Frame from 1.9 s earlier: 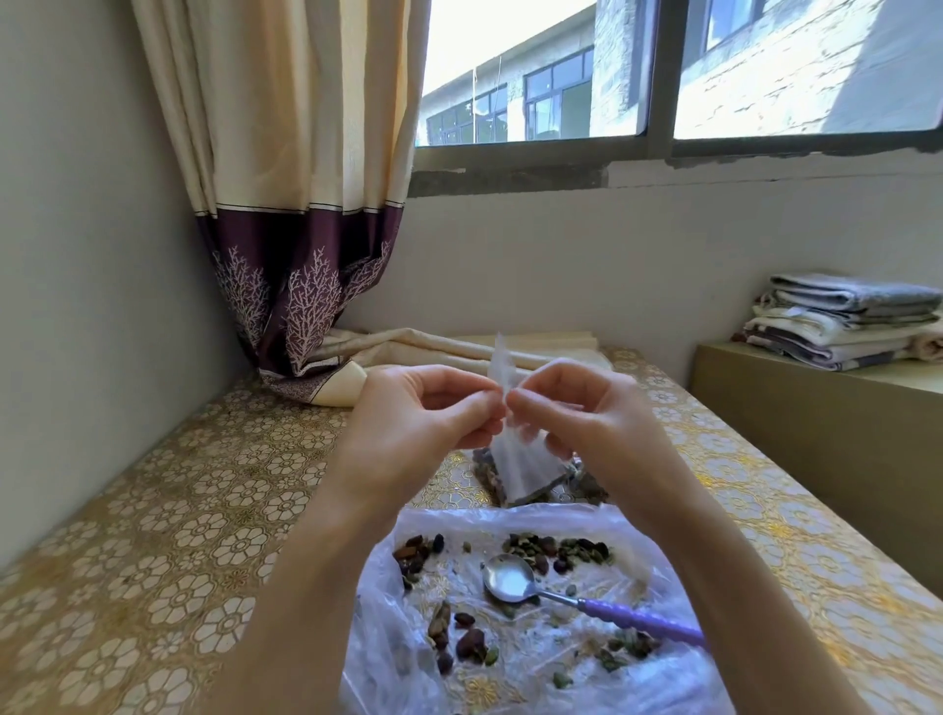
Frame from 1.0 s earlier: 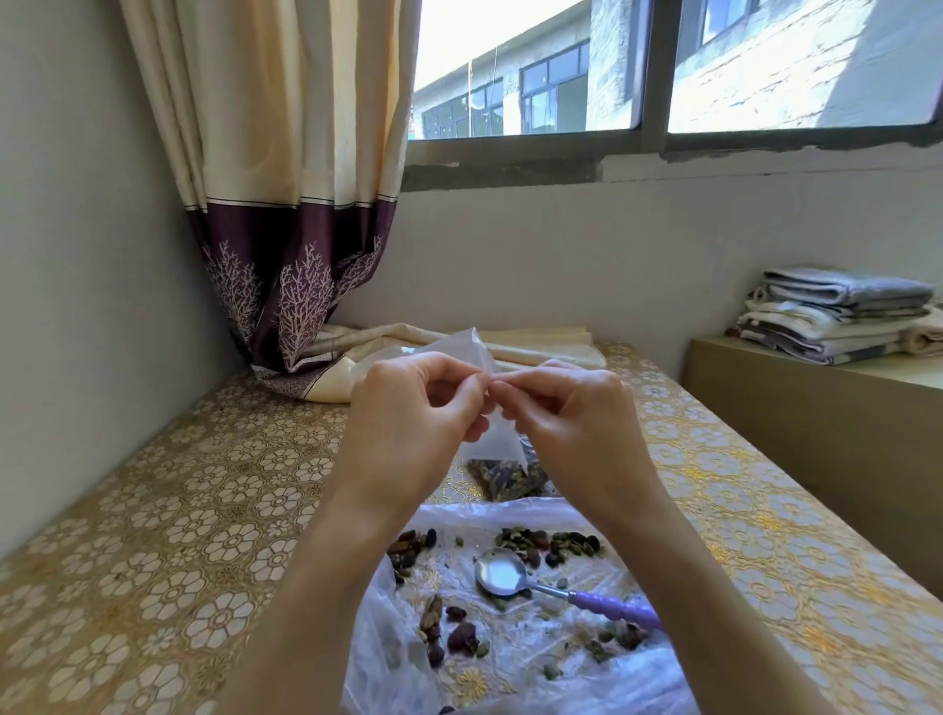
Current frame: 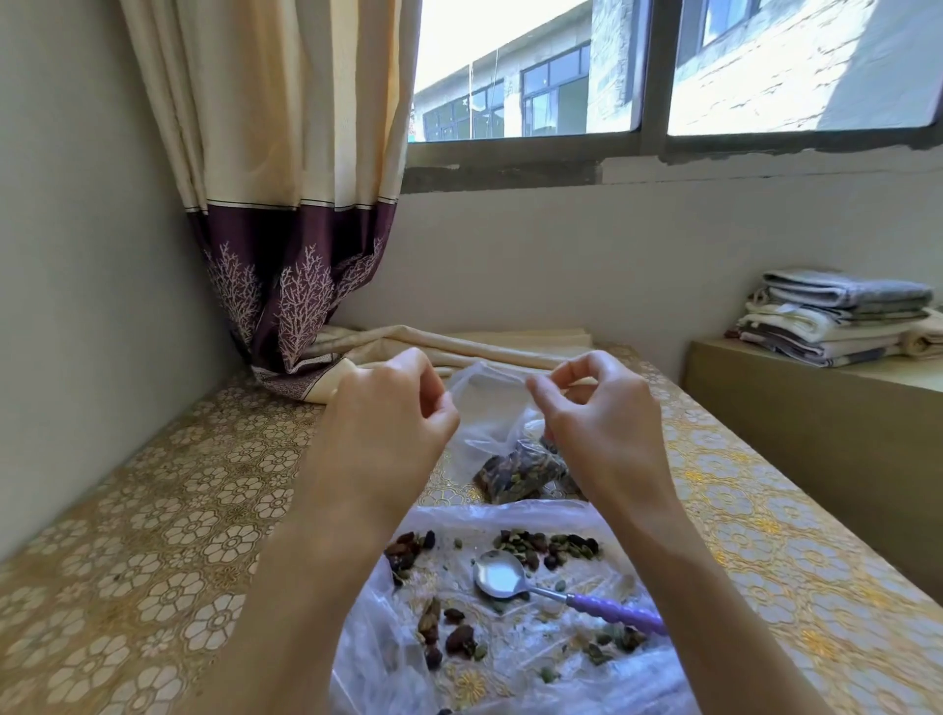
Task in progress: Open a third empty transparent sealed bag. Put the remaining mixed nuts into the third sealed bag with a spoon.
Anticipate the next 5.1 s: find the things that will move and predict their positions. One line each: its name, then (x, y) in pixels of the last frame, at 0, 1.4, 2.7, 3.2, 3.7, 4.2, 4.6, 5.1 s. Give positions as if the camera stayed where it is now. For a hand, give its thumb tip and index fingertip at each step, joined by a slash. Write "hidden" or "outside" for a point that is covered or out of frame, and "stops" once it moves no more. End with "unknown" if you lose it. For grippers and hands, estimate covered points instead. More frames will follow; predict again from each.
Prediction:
small transparent zip bag: (489, 413) (505, 417) (380, 485) (316, 555) (339, 558) (349, 554) (351, 553) (354, 549)
purple-handled metal spoon: (581, 603) (581, 603) (581, 603) (587, 600) (651, 567) (667, 548) (653, 552) (557, 558)
loose mixed nuts: (501, 590) (501, 590) (501, 590) (501, 590) (501, 590) (501, 590) (501, 590) (478, 558)
left hand: (447, 389)/(445, 407) (511, 458)/(517, 335) (444, 505)/(401, 437) (370, 537)/(347, 482) (395, 567)/(367, 481) (400, 553)/(372, 481) (404, 549)/(377, 483) (407, 547)/(379, 485)
right hand: (529, 371)/(545, 383) (522, 431)/(508, 368) (612, 502)/(640, 511) (645, 606)/(686, 597) (726, 507)/(709, 530) (724, 494)/(709, 510) (723, 505)/(704, 527) (607, 536)/(602, 551)

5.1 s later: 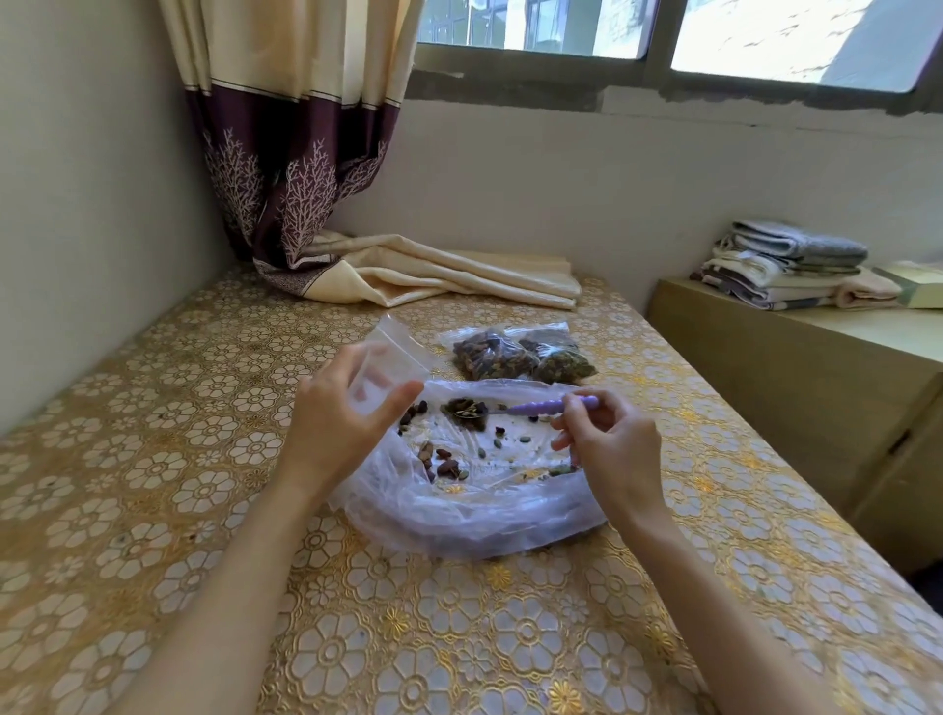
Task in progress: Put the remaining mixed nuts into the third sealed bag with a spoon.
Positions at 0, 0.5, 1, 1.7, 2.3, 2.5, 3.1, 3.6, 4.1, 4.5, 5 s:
small transparent zip bag: (377, 386) (373, 389) (366, 395) (351, 378) (344, 376) (341, 376) (343, 375) (355, 394) (355, 389) (344, 381) (348, 380)
purple-handled metal spoon: (528, 410) (520, 400) (464, 363) (580, 399) (501, 387) (497, 397) (461, 408) (489, 388) (454, 353) (501, 329) (541, 425)
loose mixed nuts: (466, 413) (448, 390) (380, 381) (435, 435) (435, 435) (435, 435) (401, 404) (426, 383) (367, 371) (439, 455) (439, 455)
left hand: (421, 382)/(393, 347) (416, 389)/(387, 350) (424, 398)/(390, 364) (400, 366)/(364, 336) (385, 365)/(353, 335) (384, 363)/(349, 334) (385, 364)/(349, 332) (402, 385)/(367, 347) (407, 390)/(381, 362) (393, 373)/(365, 340) (391, 372)/(363, 343)
right hand: (566, 395)/(562, 403) (580, 397)/(569, 398) (526, 361)/(514, 348) (625, 357)/(617, 374) (538, 361)/(531, 377) (539, 366)/(530, 378) (501, 403)/(487, 410) (555, 388)/(545, 387) (509, 346)/(496, 334) (573, 318)/(559, 318) (592, 379)/(580, 395)

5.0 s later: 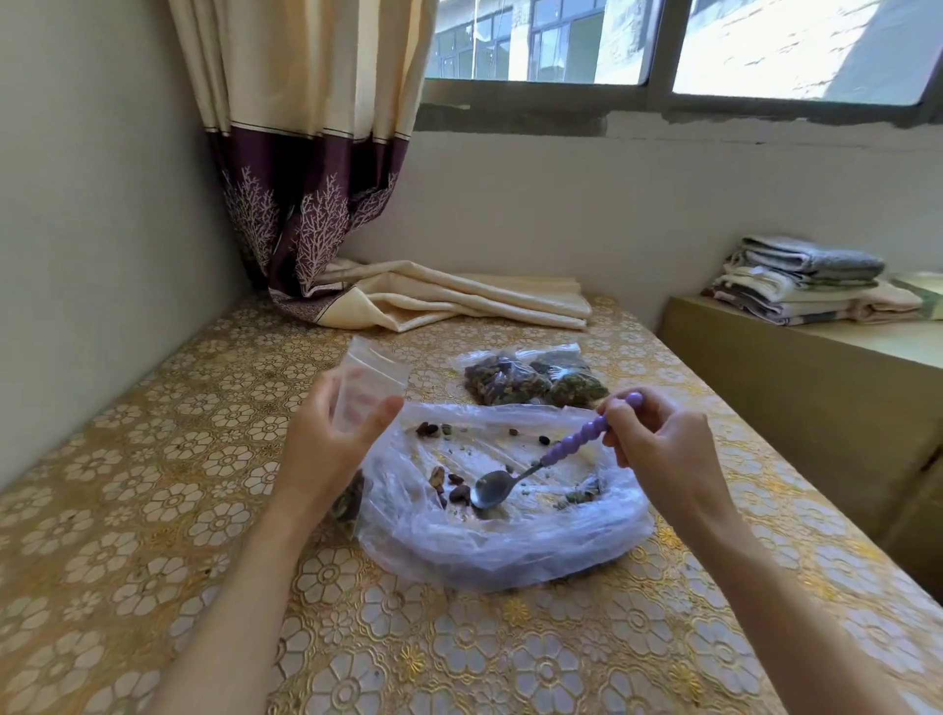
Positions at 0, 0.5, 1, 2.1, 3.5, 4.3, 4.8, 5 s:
small transparent zip bag: (361, 410) (363, 411) (364, 412) (379, 426) (346, 413) (365, 418) stops
purple-handled metal spoon: (556, 453) (530, 456) (485, 459) (493, 377) (461, 438) (512, 400) (463, 373) (496, 357)
loose mixed nuts: (452, 486) (450, 487) (430, 461) (411, 379) (422, 434) (437, 395) (450, 443) (450, 443)
left hand: (403, 401)/(376, 371) (405, 404)/(377, 370) (413, 399)/(379, 371) (430, 418)/(398, 390) (379, 391)/(354, 366) (407, 409)/(375, 371) stops
right hand: (605, 404)/(594, 421) (579, 411)/(568, 424) (527, 435)/(512, 456) (552, 367)/(537, 363) (495, 419)/(478, 433) (570, 389)/(557, 396) (526, 366)/(507, 353) (570, 344)/(552, 343)

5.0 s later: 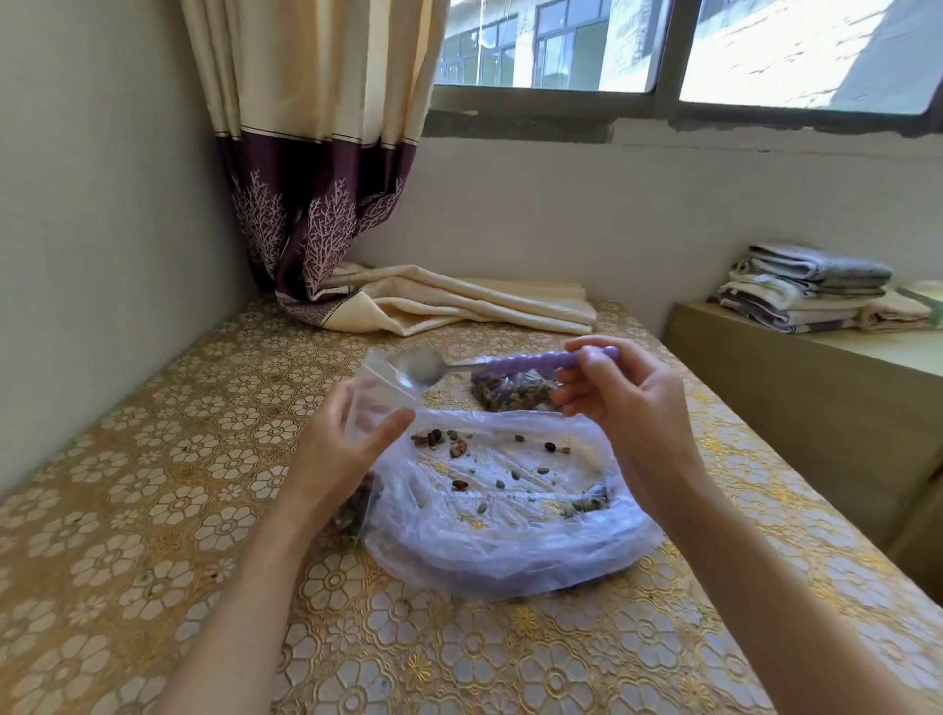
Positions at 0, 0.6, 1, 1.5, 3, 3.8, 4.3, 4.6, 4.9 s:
small transparent zip bag: (373, 425) (385, 427) (389, 428) (392, 426) (419, 449) (351, 427) (366, 430) (351, 426) (352, 425)
purple-handled metal spoon: (505, 364) (596, 418) (612, 416) (605, 426) (549, 344) (569, 357) (602, 464) (565, 481) (541, 492)
loose mixed nuts: (454, 448) (454, 448) (454, 448) (454, 448) (484, 397) (465, 455) stops
left hand: (415, 415)/(389, 378) (439, 416)/(401, 381) (430, 420)/(404, 385) (433, 421)/(406, 382) (472, 457)/(444, 391) (374, 379)/(372, 362) (389, 384)/(385, 371) (365, 371)/(372, 372) (369, 373)/(376, 374)
right hand: (580, 351)/(562, 350) (657, 353)/(635, 358) (634, 343)/(608, 351) (604, 348)/(587, 365) (604, 279)/(587, 305) (635, 290)/(614, 301) (624, 385)/(610, 407) (593, 404)/(583, 426) (571, 417)/(563, 441)

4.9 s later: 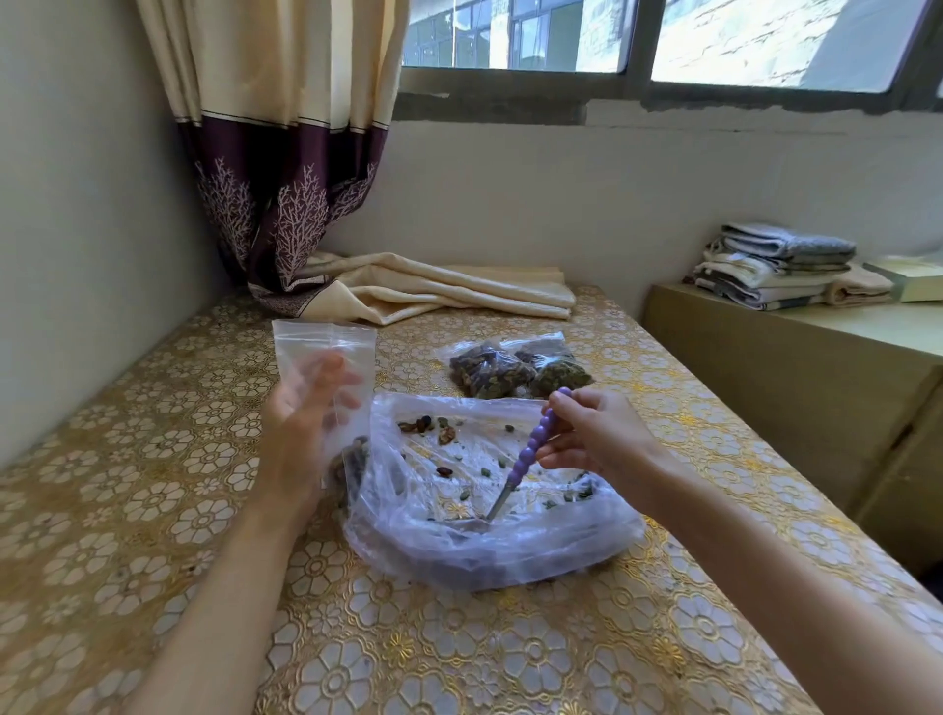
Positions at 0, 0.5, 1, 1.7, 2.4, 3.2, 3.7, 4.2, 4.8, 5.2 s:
small transparent zip bag: (327, 411) (368, 416) (397, 445) (375, 429) (359, 421) (366, 428) (367, 428) (365, 426) (367, 428) (381, 437)
purple-handled metal spoon: (519, 470) (547, 451) (575, 380) (441, 336) (547, 350) (514, 458) (511, 456) (496, 467) (532, 446) (546, 346)
loose mixed nuts: (442, 438) (487, 496) (506, 417) (383, 402) (437, 433) (437, 433) (437, 433) (437, 433) (457, 480) (460, 372)
left hand: (341, 359)/(350, 361) (404, 399)/(394, 361) (453, 446)/(426, 397) (434, 415)/(416, 387) (387, 385)/(380, 362) (403, 384)/(391, 362) (402, 386)/(389, 363) (398, 386)/(385, 365) (405, 394)/(393, 365) (431, 420)/(415, 383)
right hand: (546, 396)/(538, 419) (598, 386)/(583, 407) (639, 325)/(618, 347) (485, 253)/(473, 269) (618, 294)/(599, 307) (545, 382)/(537, 398) (556, 389)/(545, 405) (544, 413)/(530, 434) (593, 395)/(574, 416) (622, 301)/(597, 321)

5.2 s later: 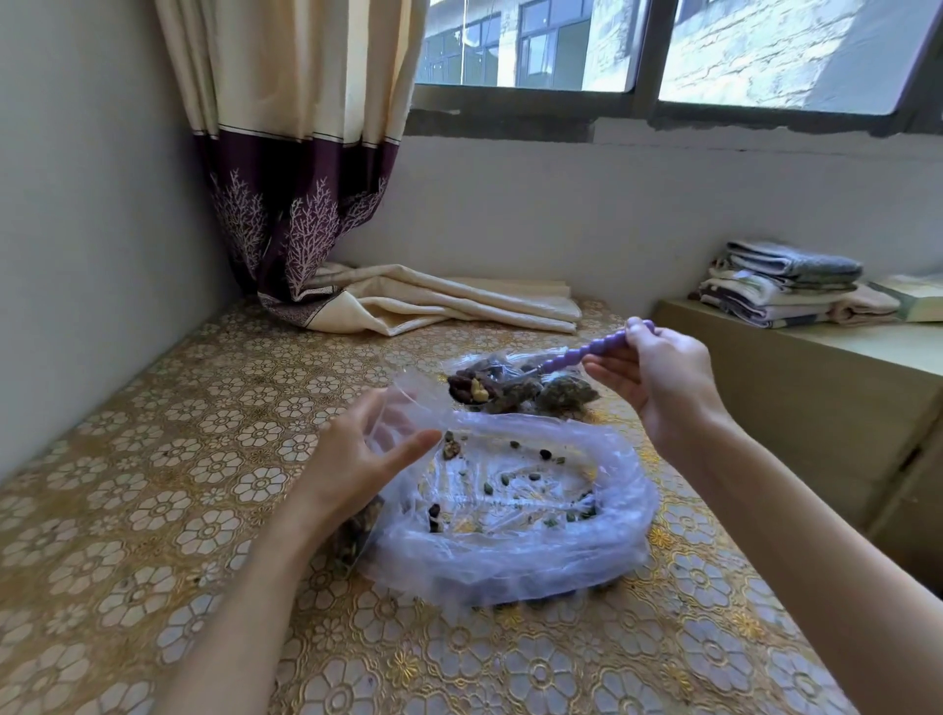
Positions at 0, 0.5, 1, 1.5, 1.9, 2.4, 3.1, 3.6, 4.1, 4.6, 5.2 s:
small transparent zip bag: (389, 451) (378, 444) (357, 439) (352, 438) (353, 437) (354, 439) (361, 436) (374, 447) (368, 447) (354, 442) (358, 445)
purple-handled metal spoon: (554, 363) (464, 352) (542, 371) (523, 411) (508, 407) (473, 412) (482, 436) (524, 358) (470, 357) (531, 436) (501, 476)
loose mixed nuts: (469, 388) (374, 416) (435, 442) (435, 442) (428, 437) (407, 437) (415, 437) (441, 363) (347, 510) (344, 502) (348, 502)
left hand: (440, 436)/(423, 397) (426, 421)/(413, 390) (385, 397)/(376, 373) (383, 390)/(370, 376) (383, 390)/(371, 374) (384, 394)/(373, 375) (390, 396)/(375, 373) (413, 424)/(398, 375) (408, 423)/(392, 369) (387, 396)/(372, 377) (394, 400)/(378, 388)
right hand: (630, 319)/(606, 339) (529, 299)/(516, 308) (604, 321)/(585, 335) (566, 368)/(559, 375) (554, 361)/(547, 368) (516, 376)/(507, 384) (541, 434)/(518, 438) (594, 335)/(569, 353) (545, 329)/(520, 338) (584, 380)/(567, 405) (554, 420)/(538, 455)

